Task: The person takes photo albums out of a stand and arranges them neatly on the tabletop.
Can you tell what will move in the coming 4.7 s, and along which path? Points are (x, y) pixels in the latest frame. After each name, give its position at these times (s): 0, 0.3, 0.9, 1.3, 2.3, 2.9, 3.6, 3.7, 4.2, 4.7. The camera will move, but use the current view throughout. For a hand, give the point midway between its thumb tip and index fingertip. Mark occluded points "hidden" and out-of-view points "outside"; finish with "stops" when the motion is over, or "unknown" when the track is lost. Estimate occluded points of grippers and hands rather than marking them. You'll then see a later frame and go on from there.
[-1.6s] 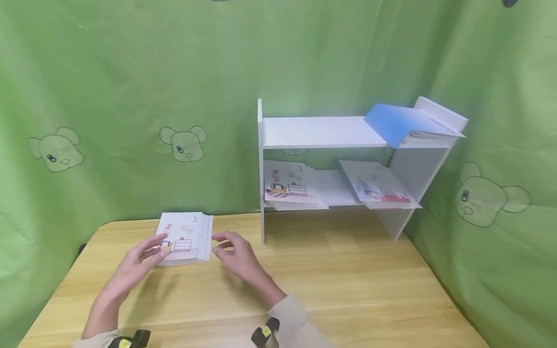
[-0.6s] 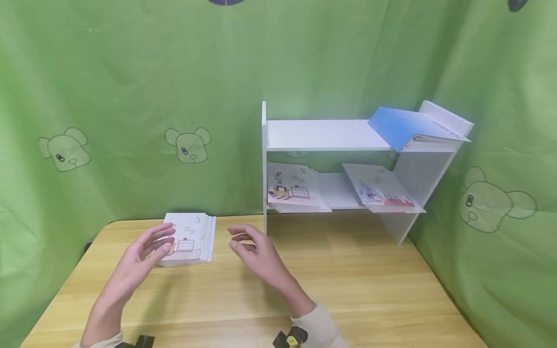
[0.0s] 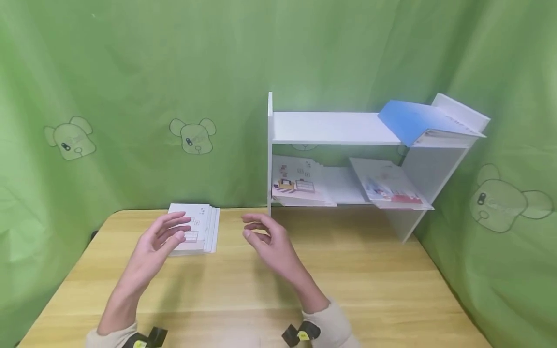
left hand: (199, 222) (203, 220) (216, 218) (225, 216) (258, 215) (275, 214) (288, 215) (290, 214) (300, 211) (310, 208)
right hand: (258, 224) (265, 222) (279, 220) (287, 220) (319, 216) (333, 216) (350, 215) (352, 215) (364, 211) (374, 209)

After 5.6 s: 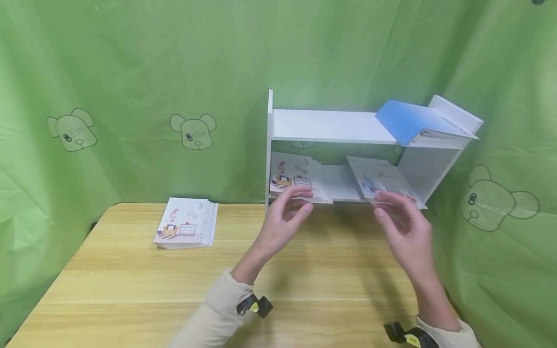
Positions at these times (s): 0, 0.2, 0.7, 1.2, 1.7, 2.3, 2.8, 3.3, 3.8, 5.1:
left hand: (324, 197) (329, 195) (343, 190) (357, 185) (368, 178) (383, 170) (398, 164) (406, 157) (415, 152) (431, 135)
right hand: (390, 203) (394, 201) (402, 196) (415, 190) (426, 184) (439, 179) (449, 173) (458, 166) (469, 158) (483, 140)

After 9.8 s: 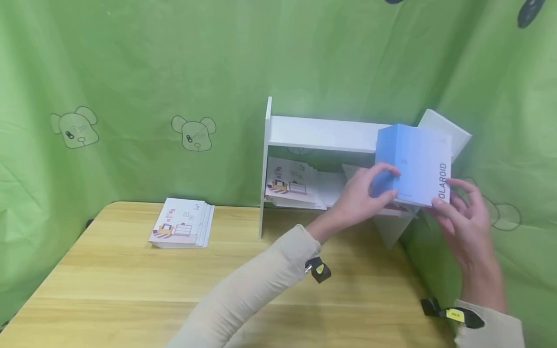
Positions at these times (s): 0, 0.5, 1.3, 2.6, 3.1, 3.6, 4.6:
blue and white Polaroid photo album: (413, 165) (413, 171) (407, 186) (391, 198) (379, 201) (366, 203) (334, 208)
left hand: (409, 183) (406, 191) (398, 206) (381, 221) (369, 224) (358, 228) (325, 232)
right hand: (451, 191) (452, 199) (442, 214) (427, 224) (415, 227) (404, 228) (370, 230)

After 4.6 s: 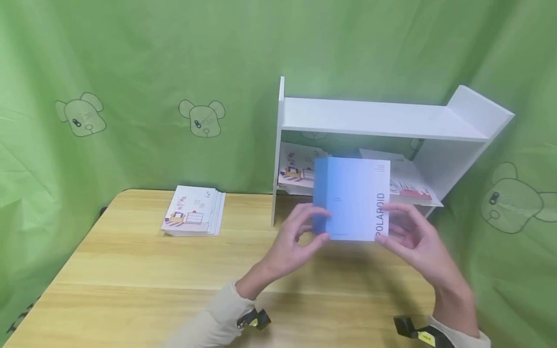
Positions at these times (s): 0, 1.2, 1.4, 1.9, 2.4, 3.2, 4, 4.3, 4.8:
blue and white Polaroid photo album: (352, 199) (316, 201) (311, 202) (301, 204) (294, 205) (279, 197) (266, 190) (258, 186) (249, 182)
left hand: (343, 225) (307, 227) (300, 227) (291, 229) (283, 228) (268, 223) (252, 216) (245, 212) (235, 208)
right hand: (393, 223) (354, 224) (349, 225) (339, 227) (331, 226) (318, 219) (303, 211) (297, 209) (286, 203)

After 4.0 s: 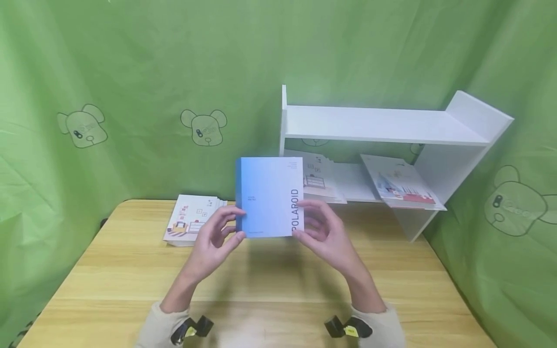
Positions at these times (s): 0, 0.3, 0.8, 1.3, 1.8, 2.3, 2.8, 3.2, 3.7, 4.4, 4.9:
blue and white Polaroid photo album: (271, 197) (263, 193) (253, 189) (248, 187) stops
left hand: (257, 223) (250, 220) (240, 216) (236, 213) stops
right hand: (309, 218) (302, 216) (292, 210) (287, 207) (287, 207) (287, 206) (286, 207) stops

